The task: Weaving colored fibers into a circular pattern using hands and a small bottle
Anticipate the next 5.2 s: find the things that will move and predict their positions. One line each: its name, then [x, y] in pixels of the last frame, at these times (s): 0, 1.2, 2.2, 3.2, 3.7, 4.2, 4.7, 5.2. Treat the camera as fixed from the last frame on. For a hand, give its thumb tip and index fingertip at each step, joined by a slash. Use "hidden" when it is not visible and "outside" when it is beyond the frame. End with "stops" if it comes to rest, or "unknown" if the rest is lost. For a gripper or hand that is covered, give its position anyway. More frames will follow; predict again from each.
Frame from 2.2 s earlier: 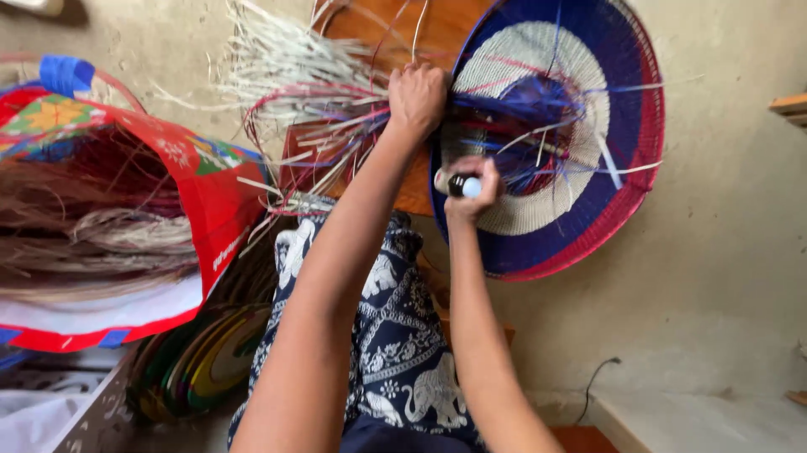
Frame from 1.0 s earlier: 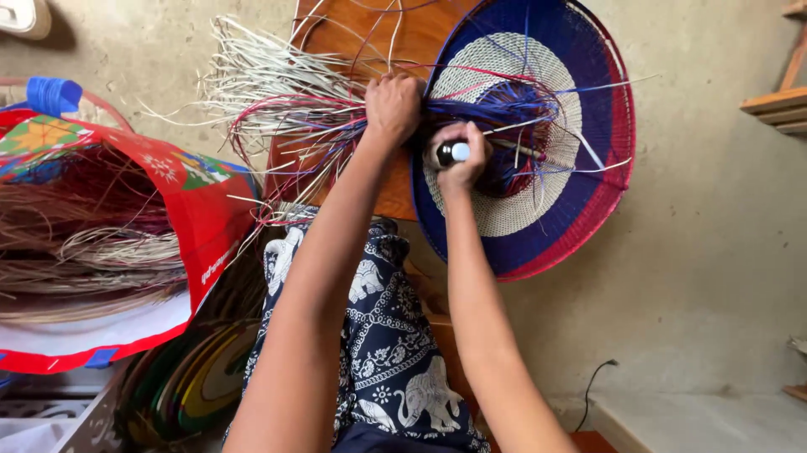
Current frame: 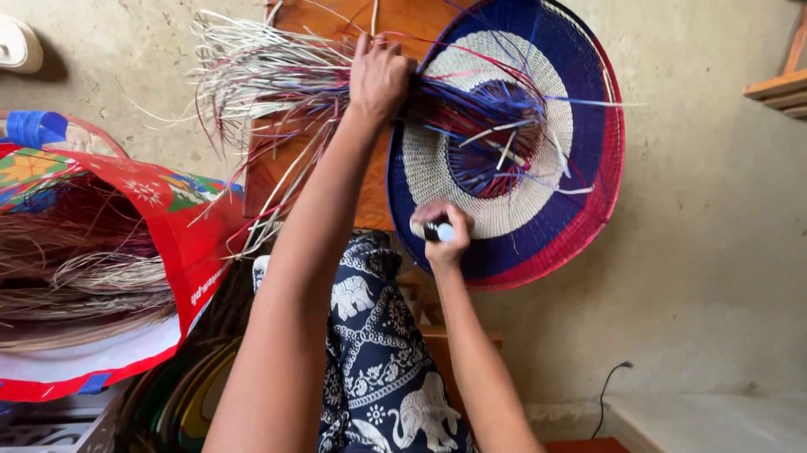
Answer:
round blue, white and red woven fan with loose fibers: [494, 138] [502, 130] [494, 122] [491, 125] stops
small dark bottle with white cap: [432, 230] [420, 151] [430, 144] [441, 140] [438, 120] [433, 116] [429, 119] [414, 126]
right hand: [449, 202]/[428, 216] [444, 134]/[420, 139] [457, 126]/[432, 134] [470, 127]/[446, 131] [467, 104]/[441, 110] [463, 96]/[438, 99] [457, 97]/[433, 103] [442, 104]/[416, 107]

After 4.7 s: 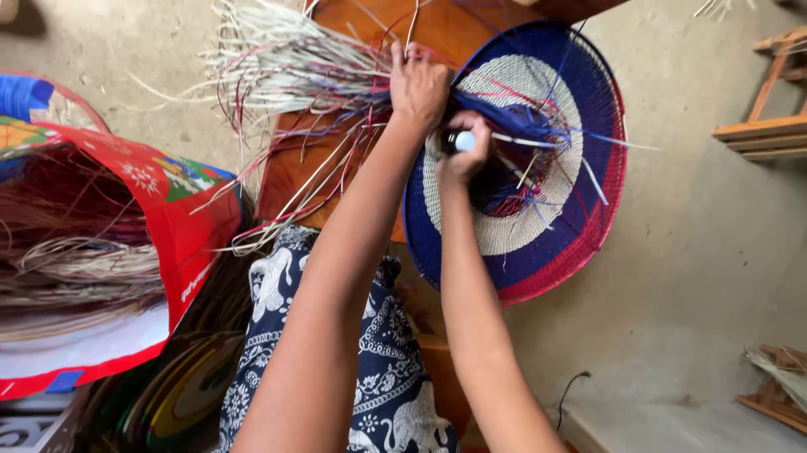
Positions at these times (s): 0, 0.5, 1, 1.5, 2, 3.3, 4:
small dark bottle with white cap: [450, 142] [436, 148] [483, 249] [496, 273] [434, 230] [468, 248] [456, 179]
left hand: [441, 72]/[438, 78] [435, 72]/[437, 81] [418, 82]/[415, 86] [409, 82]/[405, 91] [437, 61]/[437, 52] [443, 77]/[436, 83] [435, 76]/[424, 94]
right hand: [482, 124]/[457, 127] [466, 130]/[439, 129] [516, 226]/[485, 239] [526, 255]/[500, 265] [460, 208]/[436, 218] [491, 233]/[467, 239] [480, 164]/[454, 168]

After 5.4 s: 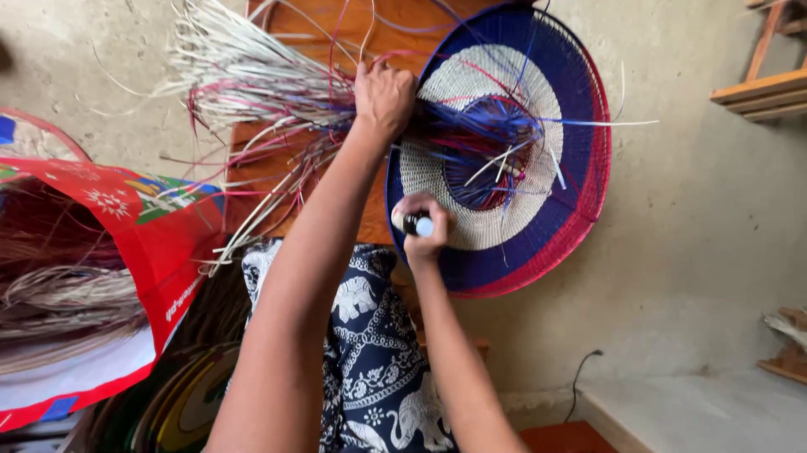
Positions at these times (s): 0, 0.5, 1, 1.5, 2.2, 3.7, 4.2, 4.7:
round blue, white and red woven fan with loose fibers: [492, 151] [491, 151] [492, 152] [493, 152] [496, 157] [493, 164] [476, 221] [290, 273]
small dark bottle with white cap: [414, 224] [413, 200] [429, 234] [477, 246] [419, 215] [514, 309] [460, 394] outside
left hand: [404, 84]/[403, 95] [400, 84]/[400, 94] [403, 91]/[402, 93] [405, 89]/[402, 94] [405, 83]/[406, 85] [356, 149]/[371, 116] [372, 310]/[321, 271] [76, 295]/[62, 271]
right hand: [432, 207]/[408, 213] [434, 182]/[409, 187] [453, 214]/[425, 223] [495, 229]/[472, 235] [440, 191]/[416, 206] [525, 278]/[515, 282] [475, 347]/[451, 362] outside

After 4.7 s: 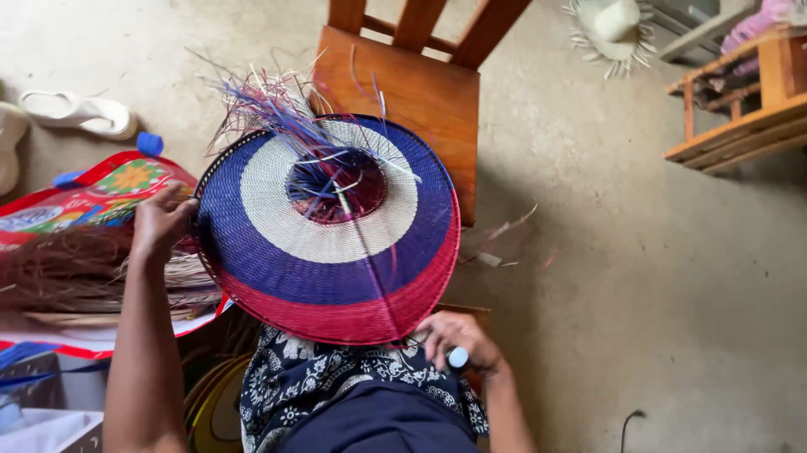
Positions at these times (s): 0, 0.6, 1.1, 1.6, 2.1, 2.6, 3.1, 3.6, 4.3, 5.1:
round blue, white and red woven fan with loose fibers: [334, 201] [307, 192] outside [152, 110] [278, 147] [282, 133] [281, 130] [283, 128] [282, 127] [286, 142]
small dark bottle with white cap: [456, 360] [432, 286] [314, 153] [357, 188] [417, 199] [382, 177] [377, 176] [372, 161] [373, 161] [376, 126]
left hand: [206, 203]/[200, 191] [188, 253]/[173, 241] outside [69, 256]/[59, 249] [190, 224]/[175, 216] [172, 193]/[157, 183] [384, 229]/[377, 202] [374, 217]/[383, 191] [318, 116]/[316, 99] [306, 99]/[303, 84]
right hand: [434, 324]/[419, 330] [411, 258]/[416, 258] [281, 101]/[289, 117] [329, 162]/[333, 155] [409, 156]/[401, 165] [397, 144]/[377, 163] [390, 153]/[378, 170] [380, 140]/[369, 154] [378, 142]/[368, 157] [372, 100]/[363, 123]

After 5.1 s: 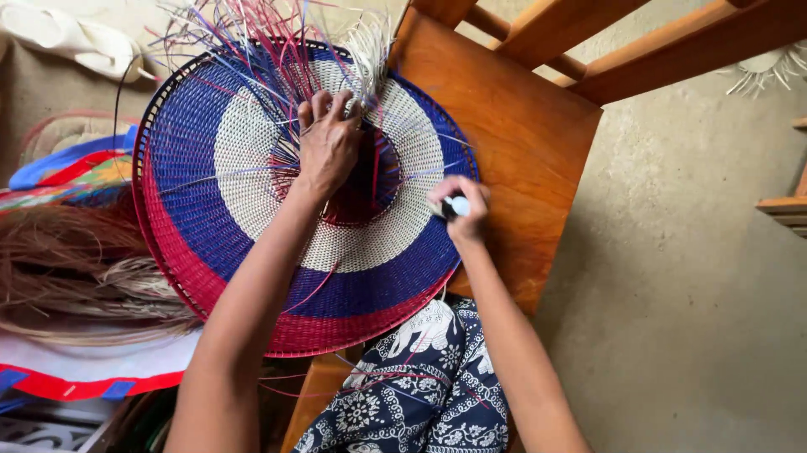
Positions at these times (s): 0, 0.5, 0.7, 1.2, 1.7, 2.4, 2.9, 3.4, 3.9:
round blue, white and red woven fan with loose fibers: [322, 182] [316, 192] [307, 190] [307, 191] [313, 198] [296, 197] [363, 146] [354, 146] [347, 152]
small dark bottle with white cap: [450, 206] [400, 131] [457, 197] [427, 180] [440, 229] [560, 294] [548, 307] [507, 285] [474, 255]
left hand: [358, 131]/[358, 110] [352, 142]/[356, 124] [349, 148]/[358, 133] [354, 149]/[361, 134] [204, 235]/[155, 221] [191, 326]/[197, 325] [404, 301]/[391, 294] [408, 300]/[395, 303] [462, 310]/[462, 279]
right hand: [453, 169]/[432, 196] [414, 103]/[391, 126] [466, 162]/[441, 187] [431, 144]/[412, 169] [455, 202]/[431, 221] [606, 276]/[573, 281] [595, 291]/[560, 293] [537, 261]/[509, 270] [493, 234]/[467, 245]

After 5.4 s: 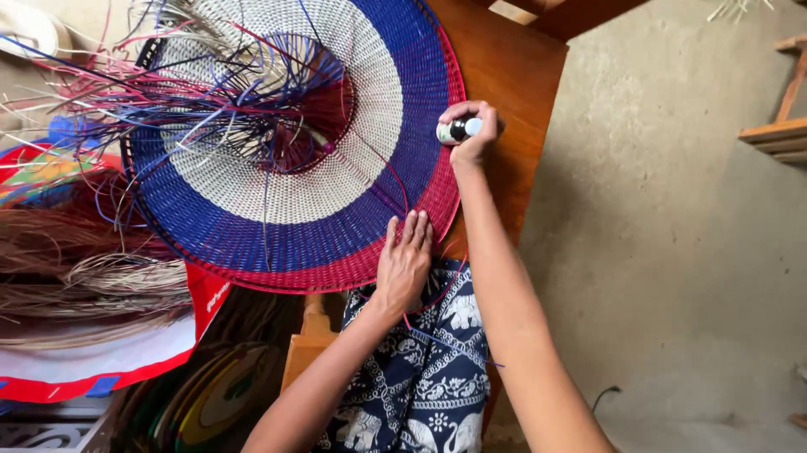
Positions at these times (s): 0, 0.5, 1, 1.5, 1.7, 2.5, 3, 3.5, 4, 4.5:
round blue, white and red woven fan with loose fibers: [293, 116] [296, 115] [297, 116] [297, 113] [296, 103] [299, 126] [300, 125] [299, 121] [301, 123] [272, 130]
small dark bottle with white cap: [458, 130] [465, 128] [421, 110] [413, 110] [429, 142] [408, 178] [403, 164] [400, 164] [406, 173] [431, 186]
left hand: [421, 256]/[432, 229] [420, 257]/[432, 229] [407, 272]/[415, 243] [383, 287]/[386, 270] [374, 265]/[361, 252] [391, 199]/[374, 158] [393, 197]/[375, 156] [394, 197]/[376, 156] [393, 196]/[378, 156] [362, 222]/[351, 181]
right hand: [482, 111]/[453, 125] [489, 107]/[459, 121] [436, 86]/[412, 103] [430, 82]/[404, 101] [445, 114]/[421, 131] [404, 141]/[394, 159] [418, 124]/[396, 144] [417, 124]/[391, 145] [424, 133]/[400, 148] [448, 158]/[423, 176]

